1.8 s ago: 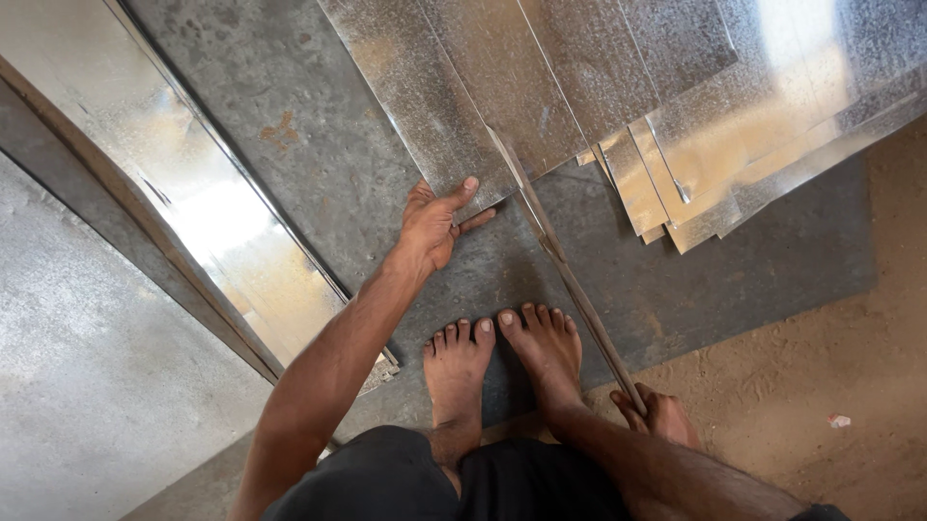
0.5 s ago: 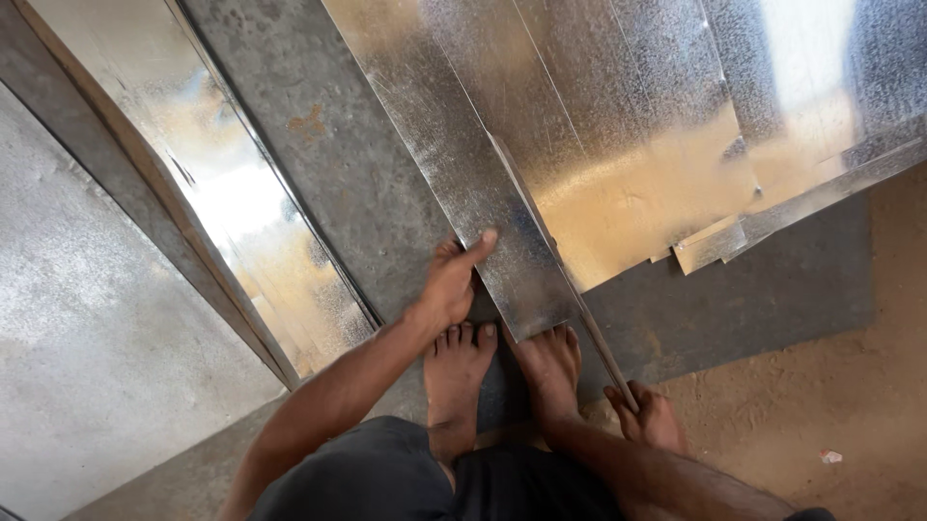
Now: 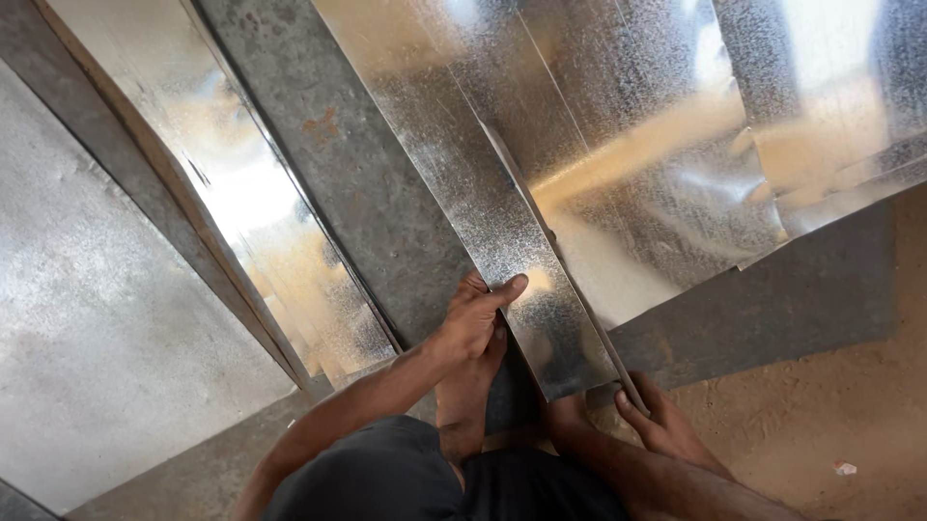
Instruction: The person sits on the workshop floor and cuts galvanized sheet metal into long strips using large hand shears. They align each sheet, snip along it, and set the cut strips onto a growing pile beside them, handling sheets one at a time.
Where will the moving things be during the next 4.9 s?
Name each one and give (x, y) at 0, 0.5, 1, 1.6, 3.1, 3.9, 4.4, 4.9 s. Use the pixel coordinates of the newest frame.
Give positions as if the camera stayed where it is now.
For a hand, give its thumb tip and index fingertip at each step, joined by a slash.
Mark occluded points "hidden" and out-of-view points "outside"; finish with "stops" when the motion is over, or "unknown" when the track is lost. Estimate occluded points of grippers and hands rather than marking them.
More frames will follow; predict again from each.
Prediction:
large hand shears: (559, 260) (540, 226) (542, 227) (512, 175) (539, 240) (519, 216) (488, 188) (454, 167)
scored galvanized metal sheet: (608, 137) (624, 141) (628, 133) (622, 106) (619, 128) (599, 136) (580, 144) (583, 148)
long galvanized metal strip: (463, 188) (475, 204) (475, 199) (464, 187) (485, 230) (498, 254) (502, 266) (512, 283)
left hand: (521, 284)/(520, 274) (526, 296)/(528, 283) (530, 304)/(531, 293) (529, 295)/(527, 296) (467, 219)/(471, 210) (489, 248)/(489, 233) (493, 274)/(495, 260) (500, 297)/(506, 289)
right hand: (618, 396)/(617, 379) (604, 402)/(596, 355) (614, 385)/(613, 357) (581, 318)/(581, 283) (612, 368)/(623, 373) (601, 339)/(607, 340) (582, 305)/(587, 276) (554, 279)/(559, 252)

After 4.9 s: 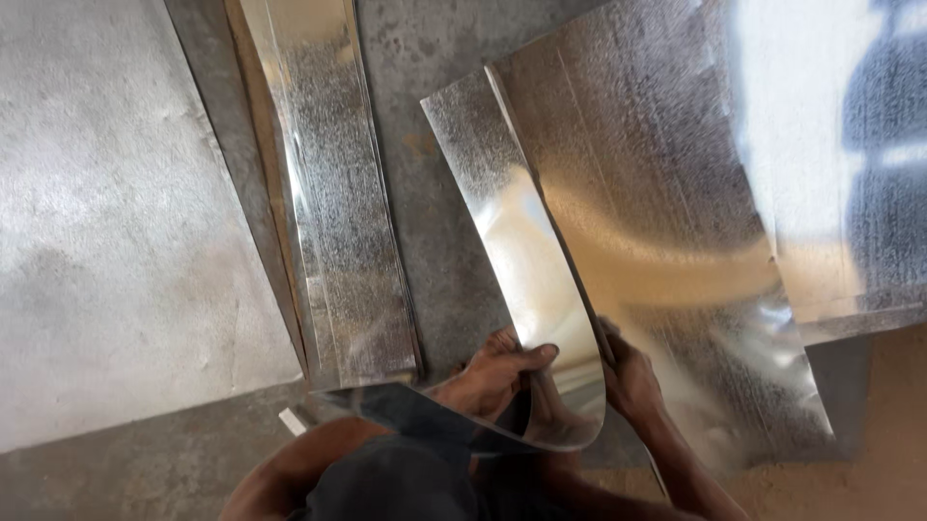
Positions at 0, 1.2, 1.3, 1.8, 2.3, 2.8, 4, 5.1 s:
large hand shears: (553, 224) (525, 255) (525, 255) (525, 255) (525, 255) (588, 284) (618, 322) (609, 316)
scored galvanized metal sheet: (659, 239) (658, 252) (659, 254) (661, 241) (615, 157) (615, 133) (591, 170) (585, 174)
long galvanized metal strip: (558, 340) (349, 197) stops
left hand: (550, 349)/(556, 343) (415, 244)/(391, 216) (471, 314)/(468, 293) (523, 358)/(528, 353) (516, 273)/(541, 274) (527, 207)/(531, 196) (553, 251)/(559, 239) (561, 292)/(559, 287)
right hand: (591, 347)/(597, 323) (785, 421)/(838, 443) (788, 431)/(833, 456) (832, 415)/(815, 411) (603, 360)/(605, 350) (616, 402)/(634, 374) (631, 473)/(632, 464) (641, 465)/(637, 460)

